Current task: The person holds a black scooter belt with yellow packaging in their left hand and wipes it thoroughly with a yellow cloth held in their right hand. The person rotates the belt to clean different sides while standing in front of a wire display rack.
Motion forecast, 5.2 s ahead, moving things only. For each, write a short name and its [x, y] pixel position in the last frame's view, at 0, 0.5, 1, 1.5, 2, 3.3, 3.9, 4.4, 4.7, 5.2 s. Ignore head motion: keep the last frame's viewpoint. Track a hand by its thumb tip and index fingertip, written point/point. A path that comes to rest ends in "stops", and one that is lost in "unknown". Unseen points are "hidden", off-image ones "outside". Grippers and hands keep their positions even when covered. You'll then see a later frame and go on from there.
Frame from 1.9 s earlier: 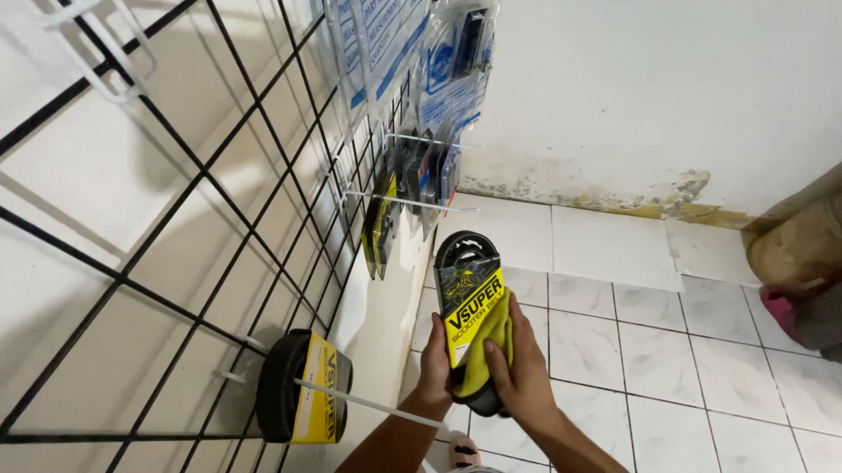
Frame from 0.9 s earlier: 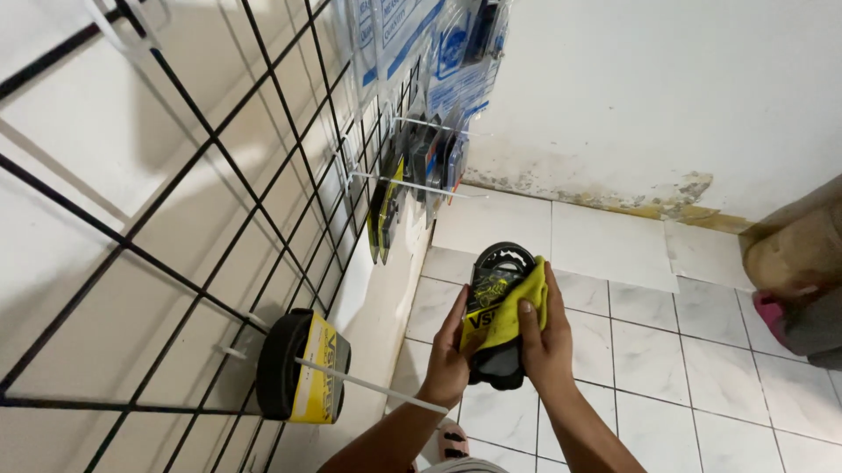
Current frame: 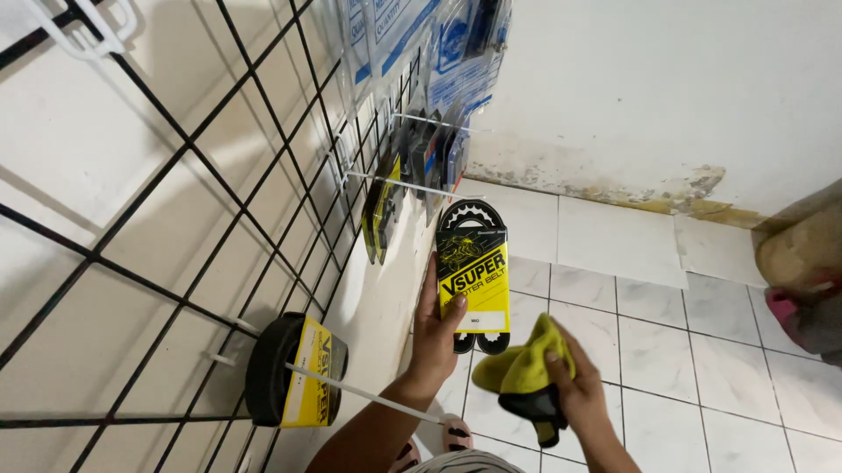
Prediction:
black scooter belt in yellow sleeve: [474, 276] [500, 303] [498, 320] [480, 337] [477, 349] [491, 332] [495, 317] [479, 306] [477, 292] [485, 299]
yellow and dark grey cloth: [530, 372] [511, 350] [578, 300] [527, 323] [533, 335] [530, 310] [570, 268] [528, 270] [512, 255] [521, 288]
left hand: [464, 304]/[440, 256] [490, 325]/[463, 276] [483, 347]/[488, 317] [472, 356]/[474, 353] [472, 364]/[468, 365] [483, 361]/[480, 325] [479, 342]/[480, 298] [471, 328]/[471, 286] [468, 314]/[458, 275] [474, 325]/[456, 282]
right hand: [550, 356]/[549, 322] [521, 338]/[529, 296] [583, 311]/[603, 291] [534, 367]/[529, 355] [547, 365]/[562, 352] [542, 304]/[542, 285] [577, 267]/[576, 245] [518, 268]/[519, 252] [514, 242]/[516, 231] [531, 285]/[536, 265]

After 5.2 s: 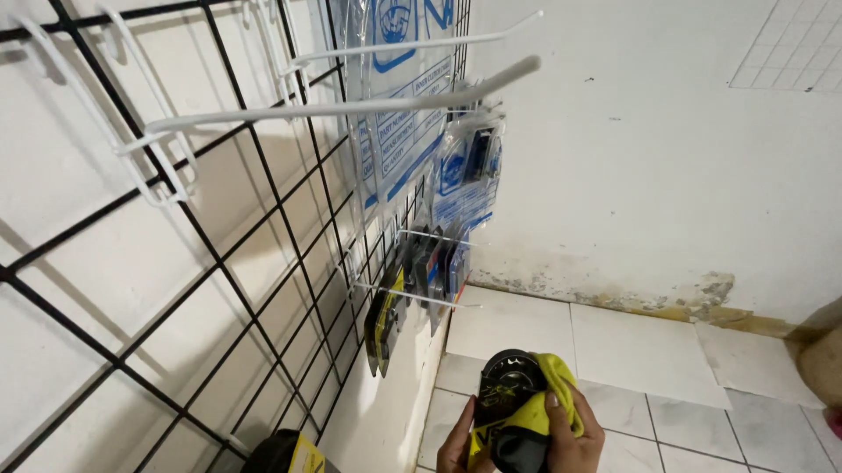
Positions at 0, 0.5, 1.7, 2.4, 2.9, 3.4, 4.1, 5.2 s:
black scooter belt in yellow sleeve: [507, 420] outside [489, 437] [517, 445] [520, 418] [538, 411] [535, 410] [527, 415]
yellow and dark grey cloth: [543, 407] [614, 422] [539, 417] [553, 370] [571, 382] [627, 444] [571, 368] [573, 367]
left hand: [497, 453]/[475, 402] outside/[490, 430] [477, 441]/[464, 410] [495, 469]/[485, 409] [511, 443]/[485, 385] [530, 444]/[495, 390] [533, 443]/[509, 395] [522, 452]/[502, 403]
right hand: [553, 404]/[555, 381] [625, 415]/[617, 390] [525, 426]/[525, 404] [535, 386]/[533, 369] [563, 384]/[562, 356] [650, 430]/[641, 401] [554, 381]/[551, 354] [560, 371]/[559, 352]

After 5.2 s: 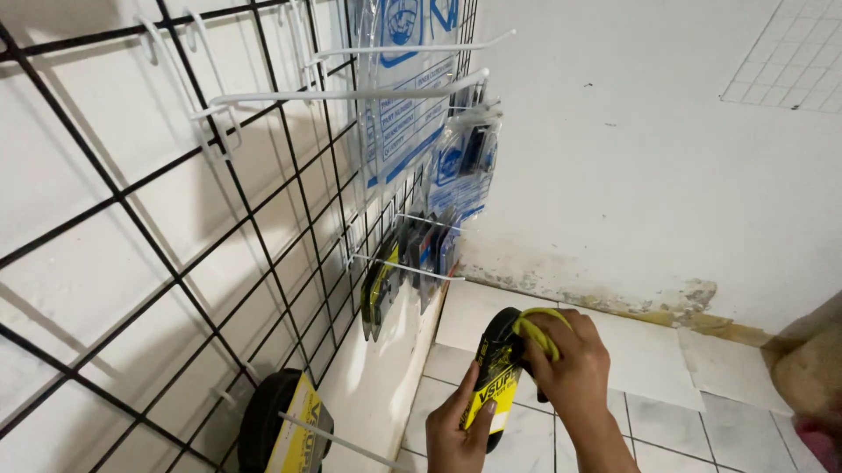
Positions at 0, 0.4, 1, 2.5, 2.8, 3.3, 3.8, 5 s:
black scooter belt in yellow sleeve: [496, 378] [482, 385] [484, 381] [466, 374] [480, 379] [494, 395] [492, 389] [483, 384]
yellow and dark grey cloth: [539, 335] [513, 337] [525, 336] [505, 386] [521, 364] [520, 350] [511, 348] [515, 343]
left hand: [489, 410]/[475, 368] [477, 413]/[462, 367] [478, 407]/[464, 362] [465, 386]/[480, 346] [473, 390]/[490, 360] [472, 383]/[503, 399] [467, 374]/[502, 386] [465, 382]/[498, 369]
right hand: [528, 338]/[528, 321] [499, 344]/[499, 319] [518, 334]/[520, 317] [496, 377]/[489, 353] [513, 356]/[510, 330] [518, 369]/[507, 335] [509, 362]/[498, 340] [511, 354]/[505, 324]

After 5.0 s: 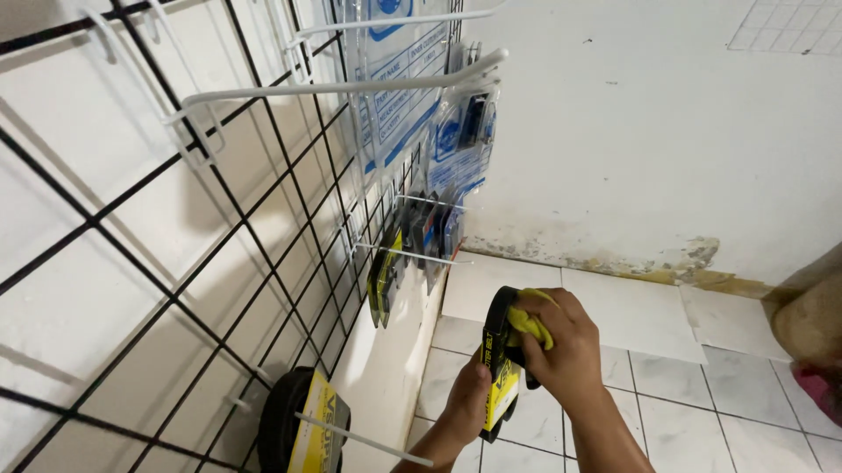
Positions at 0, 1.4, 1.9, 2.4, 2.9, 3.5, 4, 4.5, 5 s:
black scooter belt in yellow sleeve: [499, 365] [498, 371] [502, 349] [506, 343] [516, 343] [478, 319] [503, 363] [522, 387] [506, 400]
yellow and dark grey cloth: [530, 325] [539, 317] [543, 301] [557, 277] [572, 294] [545, 354] [599, 375] [570, 334] [564, 351]
left hand: [482, 365]/[513, 349] [456, 352]/[489, 365] [486, 378]/[476, 329] [484, 365]/[472, 323] [486, 389]/[471, 314] [494, 348]/[468, 322] [501, 384]/[486, 342] [516, 413]/[487, 345] [496, 425]/[477, 353]
right hand: [526, 335]/[519, 306] [532, 341]/[525, 273] [527, 298]/[528, 280] [584, 263]/[553, 235] [545, 293]/[555, 272] [541, 342]/[528, 328] [659, 373]/[634, 335] [583, 339]/[578, 307] [543, 362]/[548, 347]

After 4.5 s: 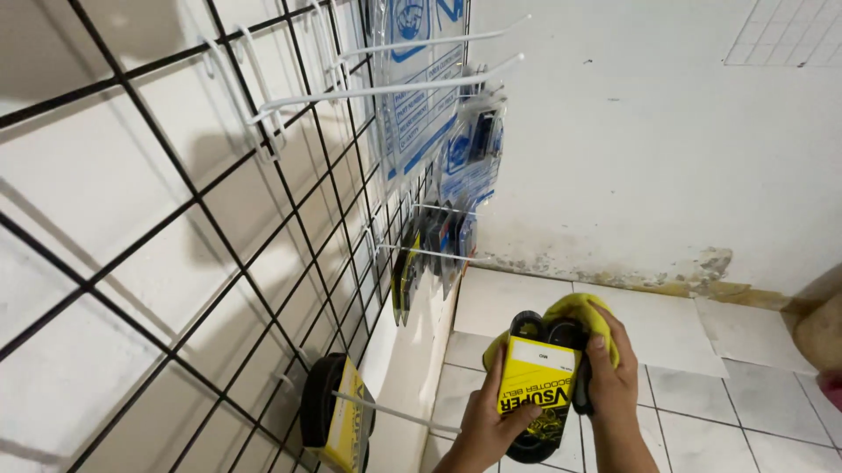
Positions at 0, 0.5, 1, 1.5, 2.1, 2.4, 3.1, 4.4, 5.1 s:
black scooter belt in yellow sleeve: [538, 385] [523, 396] [522, 387] [529, 383] [523, 376] [524, 386] [527, 412] [516, 365] [501, 355]
yellow and dark grey cloth: [583, 332] [577, 349] [524, 329] [558, 319] [539, 305] [532, 309] [517, 344] [539, 295] [535, 314]
left hand: [533, 410]/[503, 345] [514, 421]/[494, 352] [511, 410]/[505, 352] [518, 405]/[505, 346] [511, 398]/[496, 346] [515, 405]/[494, 350] [523, 422]/[504, 370] [512, 386]/[489, 337] [495, 376]/[476, 327]
right hand: [595, 336]/[590, 307] [558, 360]/[562, 345] [518, 356]/[510, 348] [562, 335]/[538, 323] [537, 330]/[518, 320] [523, 328]/[514, 309] [507, 378]/[503, 364] [527, 320]/[530, 294] [523, 316]/[514, 295]

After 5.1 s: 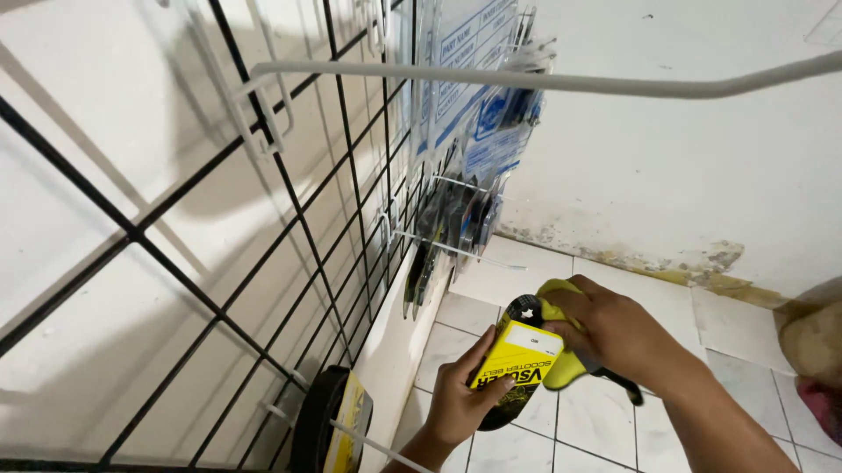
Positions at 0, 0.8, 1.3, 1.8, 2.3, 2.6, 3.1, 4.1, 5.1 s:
black scooter belt in yellow sleeve: [517, 364] [534, 388] [529, 375] [550, 373] [547, 364] [533, 348] [546, 349] [543, 373] [540, 385]
yellow and dark grey cloth: [566, 328] [603, 349] [588, 333] [607, 317] [602, 335] [570, 383] [600, 338] [625, 334] [597, 363]
left hand: [508, 386]/[493, 329] [524, 409]/[512, 340] [528, 393]/[501, 328] [540, 393]/[518, 330] [543, 382]/[516, 323] [530, 365]/[500, 308] [537, 367]/[508, 309] [524, 391]/[509, 332] [522, 402]/[499, 340]
right hand: [552, 328]/[544, 300] [584, 379]/[575, 345] [576, 343]/[573, 314] [625, 318]/[596, 306] [596, 341]/[596, 310] [563, 383]/[565, 355] [593, 328]/[594, 291] [663, 323]/[638, 279] [556, 405]/[596, 305]

